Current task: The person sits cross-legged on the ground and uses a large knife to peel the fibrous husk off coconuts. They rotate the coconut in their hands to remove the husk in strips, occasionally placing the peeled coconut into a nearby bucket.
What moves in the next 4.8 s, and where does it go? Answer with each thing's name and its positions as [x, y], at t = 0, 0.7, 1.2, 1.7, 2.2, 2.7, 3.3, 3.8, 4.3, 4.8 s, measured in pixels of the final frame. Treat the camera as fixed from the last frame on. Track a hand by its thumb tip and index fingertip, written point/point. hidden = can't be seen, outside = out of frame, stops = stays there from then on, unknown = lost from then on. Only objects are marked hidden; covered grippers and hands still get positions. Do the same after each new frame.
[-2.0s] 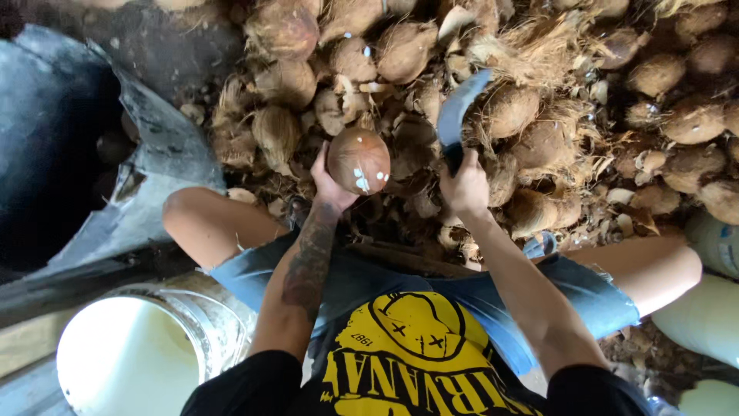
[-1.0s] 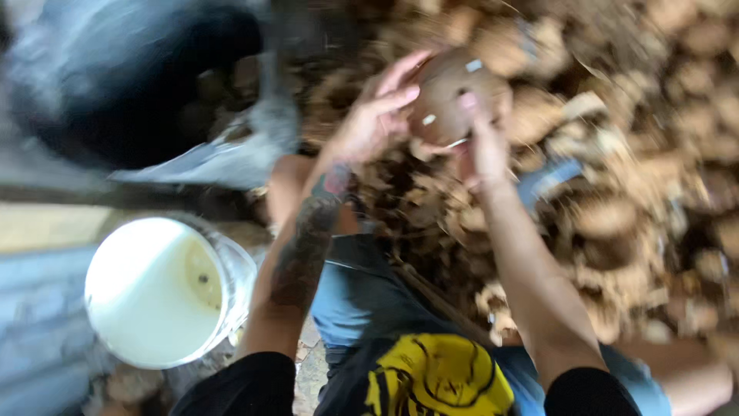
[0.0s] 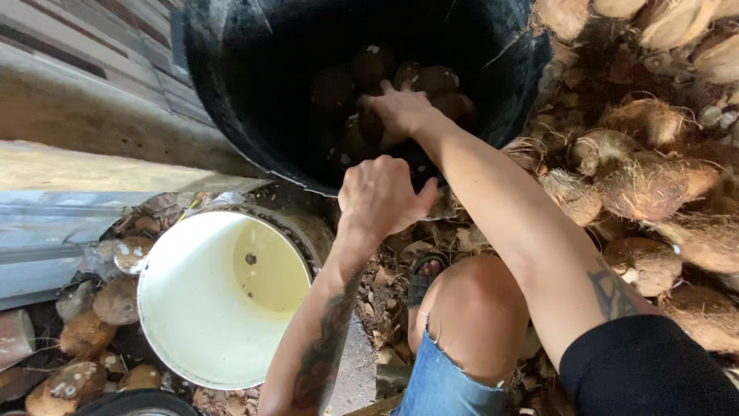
large curved knife with black handle: [678, 403] [678, 403] [640, 382] [663, 396] outside outside outside outside outside outside
fibrous brown coconut: outside outside outside outside outside outside [558, 352] [553, 361] [556, 352] [554, 364]
left hand: [436, 185]/[396, 206] [413, 184]/[381, 179] [394, 161]/[380, 152] [527, 142]/[501, 147] outside outside/[669, 403] [589, 334]/[573, 333] [593, 359]/[559, 342] [590, 345]/[555, 339] [579, 350]/[563, 354]
right hand: [377, 154]/[363, 110] [597, 349]/[610, 336] outside/[606, 412] outside/[616, 410] outside outside outside outside outside outside

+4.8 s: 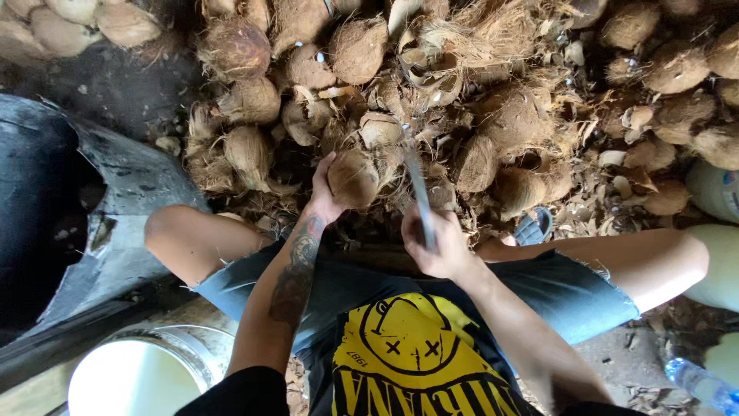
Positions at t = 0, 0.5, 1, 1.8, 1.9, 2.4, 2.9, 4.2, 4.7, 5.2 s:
large curved knife with black handle: [420, 199] [425, 177] [443, 157] [564, 29] [514, 16] [403, 164] [374, 189] [386, 233] [368, 194] [371, 199]
fibrous brown coconut: [352, 179] [358, 181] [378, 220] [339, 170] [335, 174] [332, 167] [338, 170] stops
left hand: [334, 159]/[351, 168] [341, 160]/[365, 166] [405, 248]/[410, 211] [307, 160]/[342, 146] [298, 152]/[347, 150] [309, 147]/[330, 148] [317, 150]/[332, 152] [314, 145]/[332, 143] [323, 143]/[336, 137] [315, 143]/[338, 145]
right hand: [406, 243]/[407, 245] [398, 205]/[406, 185] [400, 208]/[408, 192] [500, 55]/[515, 26] [485, 66]/[512, 29] [398, 236]/[401, 237] [387, 258]/[397, 267] [394, 265]/[397, 268] [385, 261]/[387, 263] [391, 248]/[404, 262]

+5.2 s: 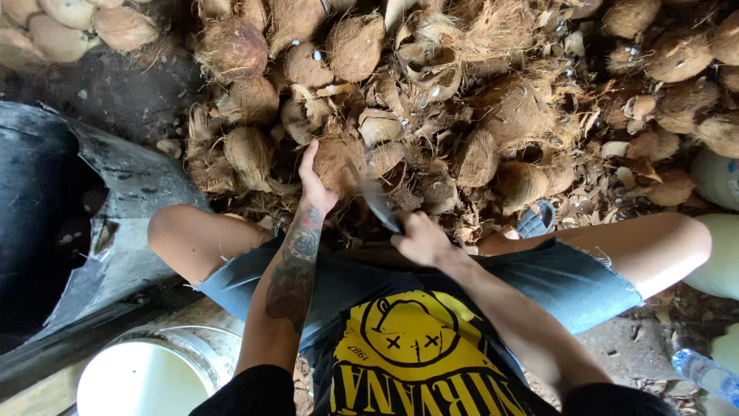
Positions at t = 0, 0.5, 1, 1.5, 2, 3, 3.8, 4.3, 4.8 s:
large curved knife with black handle: [373, 199] [364, 198] [370, 208] [462, 273] [457, 241] [422, 198] [364, 191] [393, 222] [384, 186]
left hand: [316, 143]/[339, 145] [318, 144]/[339, 148] [319, 140]/[341, 141] [320, 153]/[338, 152] [320, 151]/[340, 151] [324, 163]/[332, 157] [312, 150]/[330, 145] [339, 153]/[337, 138] [320, 146]/[335, 144]
right hand: [394, 247]/[407, 261] [400, 253]/[398, 252] [397, 261]/[396, 248] [401, 261]/[409, 268] [400, 255]/[404, 256] [407, 235]/[409, 249] [389, 262]/[391, 264] [398, 279]/[400, 283] [406, 243]/[413, 252]

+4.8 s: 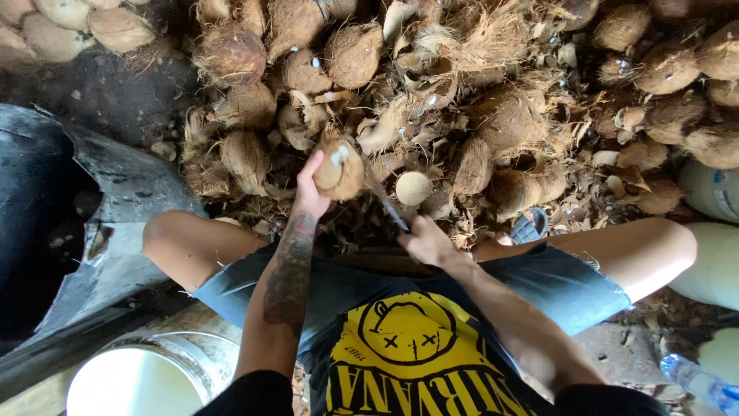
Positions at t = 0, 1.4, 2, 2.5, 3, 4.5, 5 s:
large curved knife with black handle: [382, 194] [383, 202] [382, 187] [376, 200] [382, 198] [437, 222] [419, 194]
left hand: [319, 154]/[333, 151] [315, 160]/[331, 159] [301, 162]/[322, 156] [342, 170]/[336, 145] [317, 164]/[318, 148] [313, 163]/[325, 164] [309, 153]/[331, 152]
right hand: [403, 252]/[410, 260] [403, 268]/[401, 268] [402, 248]/[408, 245] [393, 259]/[400, 265] [391, 249]/[393, 241] [404, 252]/[401, 251] [412, 244]/[417, 251]

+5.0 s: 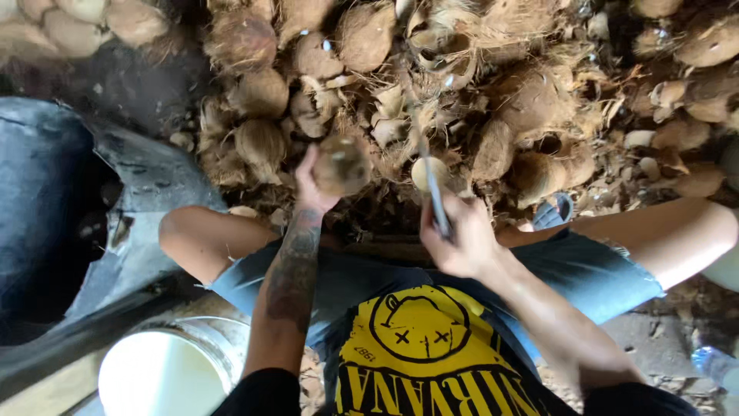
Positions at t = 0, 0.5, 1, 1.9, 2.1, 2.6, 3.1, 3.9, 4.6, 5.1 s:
large curved knife with black handle: [430, 179] [390, 192] [423, 201] [383, 186] [380, 186] [383, 186] [457, 235] [406, 200] [398, 189] [417, 201]
fibrous brown coconut: [342, 165] [350, 169] [343, 168] [346, 162] [345, 161] [343, 149] [345, 165] [356, 173] [347, 163] [334, 163]
left hand: [316, 140]/[339, 139] [333, 150]/[346, 145] [317, 153]/[339, 145] [331, 159]/[351, 138] [327, 158]/[345, 134] [332, 153]/[330, 134] [327, 142]/[338, 148] [340, 153]/[346, 157] [331, 154]/[336, 144] [300, 160]/[316, 141]
right hand: [422, 232]/[428, 238] [408, 254]/[415, 256] [418, 240]/[428, 264] [404, 255]/[409, 256] [397, 251]/[398, 254] [388, 239]/[395, 266] [419, 232]/[425, 246] [413, 249]/[417, 254] [407, 244]/[413, 250] [411, 229]/[419, 264]

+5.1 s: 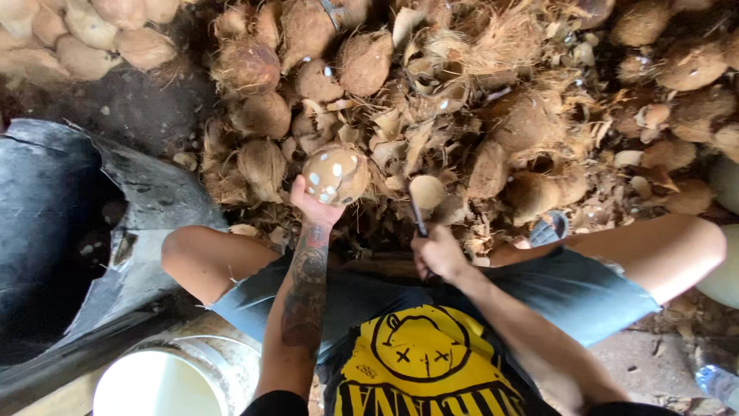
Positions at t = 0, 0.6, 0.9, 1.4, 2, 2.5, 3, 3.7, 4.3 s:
large curved knife with black handle: [417, 214] [407, 214] [471, 215] [378, 199] [410, 229] [465, 263] [458, 237] [390, 207] [387, 200]
fibrous brown coconut: [336, 176] [346, 177] [346, 182] [341, 173] [344, 176] [348, 188] stops
left hand: [303, 172]/[319, 154] [314, 166]/[333, 156] [322, 167]/[340, 162] [313, 158]/[339, 153] [325, 167]/[335, 162] [334, 170]/[345, 175] [336, 169]/[348, 173] [334, 164]/[349, 173] [335, 171]/[343, 167]
right hand: [411, 241]/[418, 275] [406, 249]/[412, 267] [414, 238]/[418, 251] [402, 259]/[407, 254] [406, 256]/[406, 256] [420, 250]/[420, 254] [427, 261]/[426, 258] [416, 252]/[417, 254] [413, 251]/[415, 254]

